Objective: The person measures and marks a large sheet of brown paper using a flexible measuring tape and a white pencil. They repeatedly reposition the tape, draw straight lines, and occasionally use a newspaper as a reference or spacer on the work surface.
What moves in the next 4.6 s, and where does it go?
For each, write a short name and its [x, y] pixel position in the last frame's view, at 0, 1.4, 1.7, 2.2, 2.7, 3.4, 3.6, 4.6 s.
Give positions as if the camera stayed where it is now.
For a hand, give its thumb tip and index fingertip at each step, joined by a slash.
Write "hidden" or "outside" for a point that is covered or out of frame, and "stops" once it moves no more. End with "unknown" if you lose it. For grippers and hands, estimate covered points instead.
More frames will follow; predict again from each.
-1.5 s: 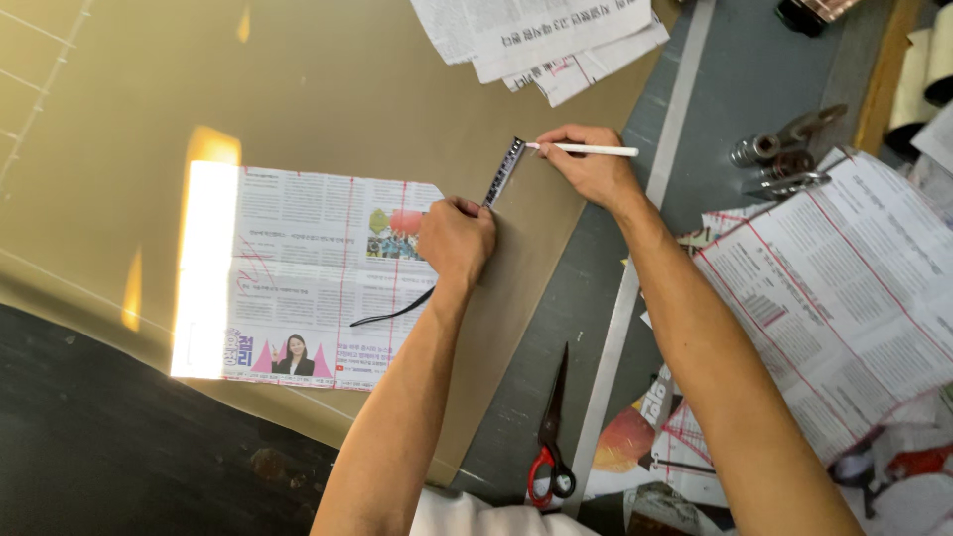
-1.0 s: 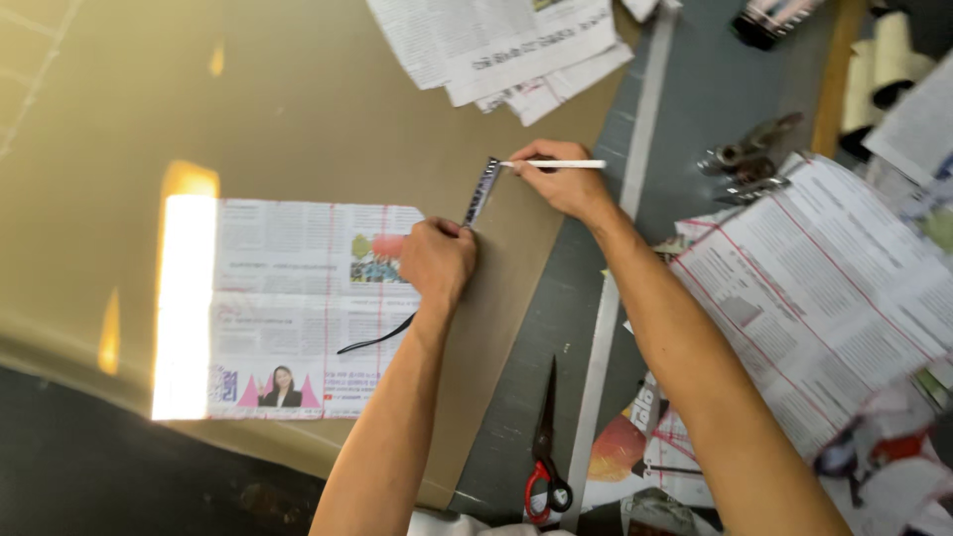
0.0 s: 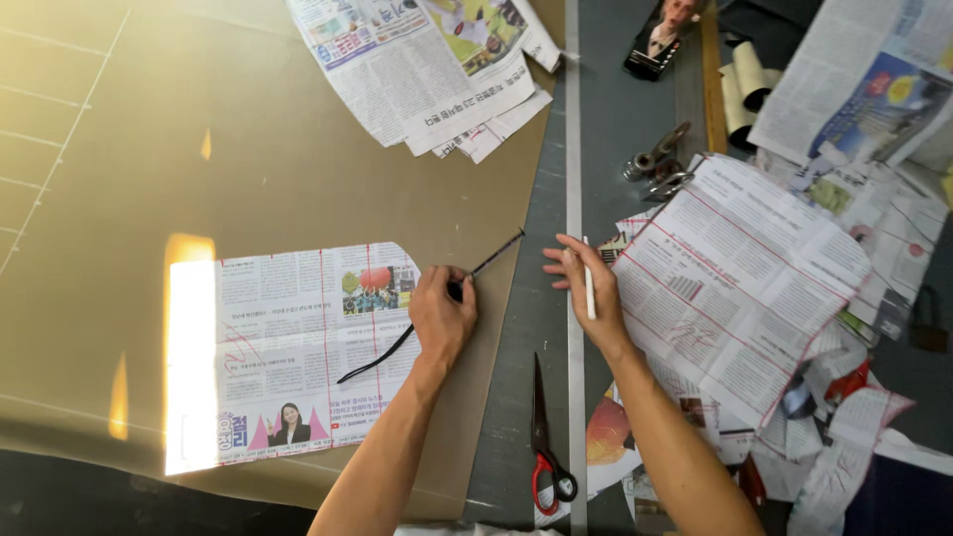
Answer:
black tape measure with wrist strap: [454, 290] [680, 436] [667, 429] [638, 419] stops
white pencil: [588, 280] [689, 452] [674, 446] [573, 443] [567, 435] [573, 433] [573, 433] [502, 474]
newspaper pattern piece with red lines and woman's photo: [298, 354] [297, 331] [286, 313] [297, 195] [404, 48] [406, 18] [397, 5] [273, 58]
long metal ruler: [573, 231] [573, 231] [573, 231] [573, 231] [569, 196] [567, 185] [565, 184] [504, 206]
left hand: [466, 278]/[459, 278] [346, 405]/[323, 335] [341, 379]/[328, 333] [326, 251]/[321, 236] [457, 125]/[431, 82] [455, 113]/[430, 62] [453, 103]/[422, 52] [382, 195]/[376, 165]
right hand: [569, 255]/[560, 235] [654, 427]/[696, 413] [646, 417]/[681, 410] [559, 422]/[573, 407] [547, 416]/[569, 398] [544, 420]/[568, 401] [543, 422]/[570, 403] [480, 438]/[507, 426]

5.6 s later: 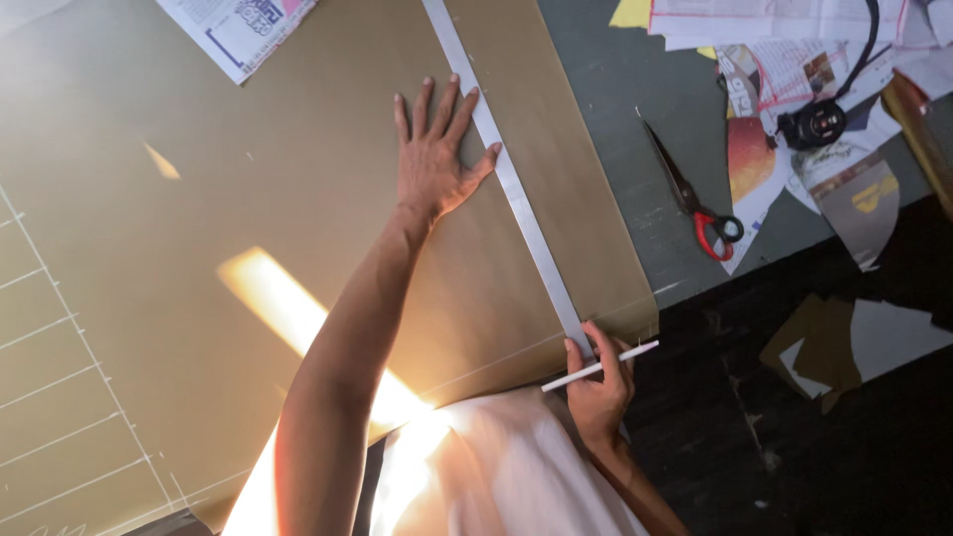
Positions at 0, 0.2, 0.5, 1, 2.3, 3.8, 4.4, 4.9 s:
white pencil: [600, 366] [598, 365] [592, 362] [591, 366] [597, 362] [607, 229] [551, 186] [530, 124]
long metal ruler: [497, 156] [493, 149] [487, 121] [484, 125] [491, 119] [497, 142] stops
left hand: [497, 145]/[474, 86] [496, 149]/[472, 89] [495, 141]/[473, 81] [495, 144]/[471, 84] [496, 145]/[475, 87] [520, 221]/[472, 93] [524, 228]/[473, 104] [528, 230]/[481, 104]
right hand: [569, 338]/[587, 322] [568, 340]/[585, 324] [563, 338]/[577, 320] [566, 338]/[575, 326] [574, 339]/[579, 326] [588, 209]/[571, 213] [541, 173]/[532, 160] [516, 114]/[510, 107]

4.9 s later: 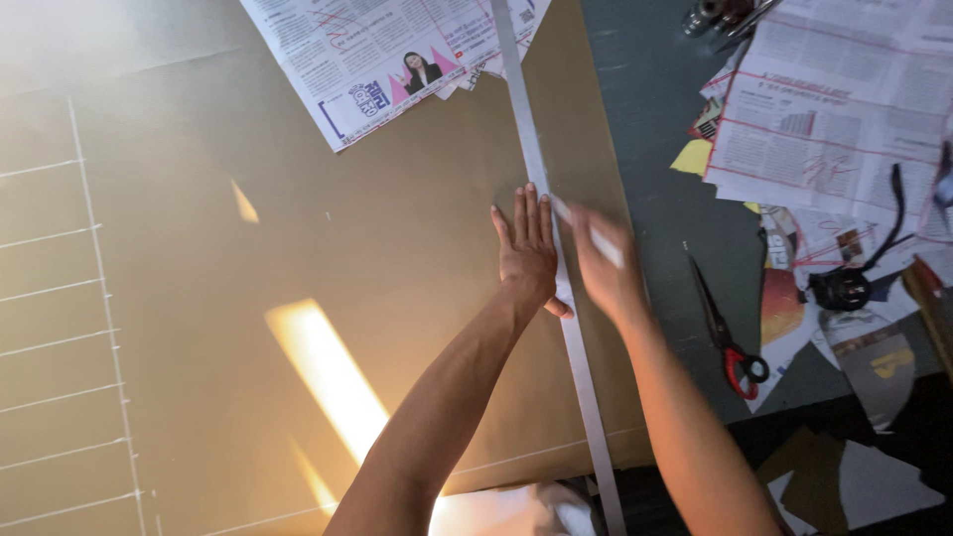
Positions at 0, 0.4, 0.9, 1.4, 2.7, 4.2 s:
white pencil: [588, 232] [639, 356] [690, 479] [560, 257] [550, 163] [554, 159]
long metal ruler: [555, 246] [557, 248] [527, 213] [262, 305] [254, 230] [295, 205]
left hand: [566, 323]/[542, 200] [570, 315]/[547, 193] [576, 286]/[525, 201] [217, 287]/[188, 271] [178, 263]/[144, 267] [199, 229]/[131, 234]
right hand: [578, 222]/[570, 211] [638, 486]/[630, 471] [694, 459]/[679, 456] [540, 289]/[534, 258] [533, 173]/[533, 157] [538, 166]/[535, 153]

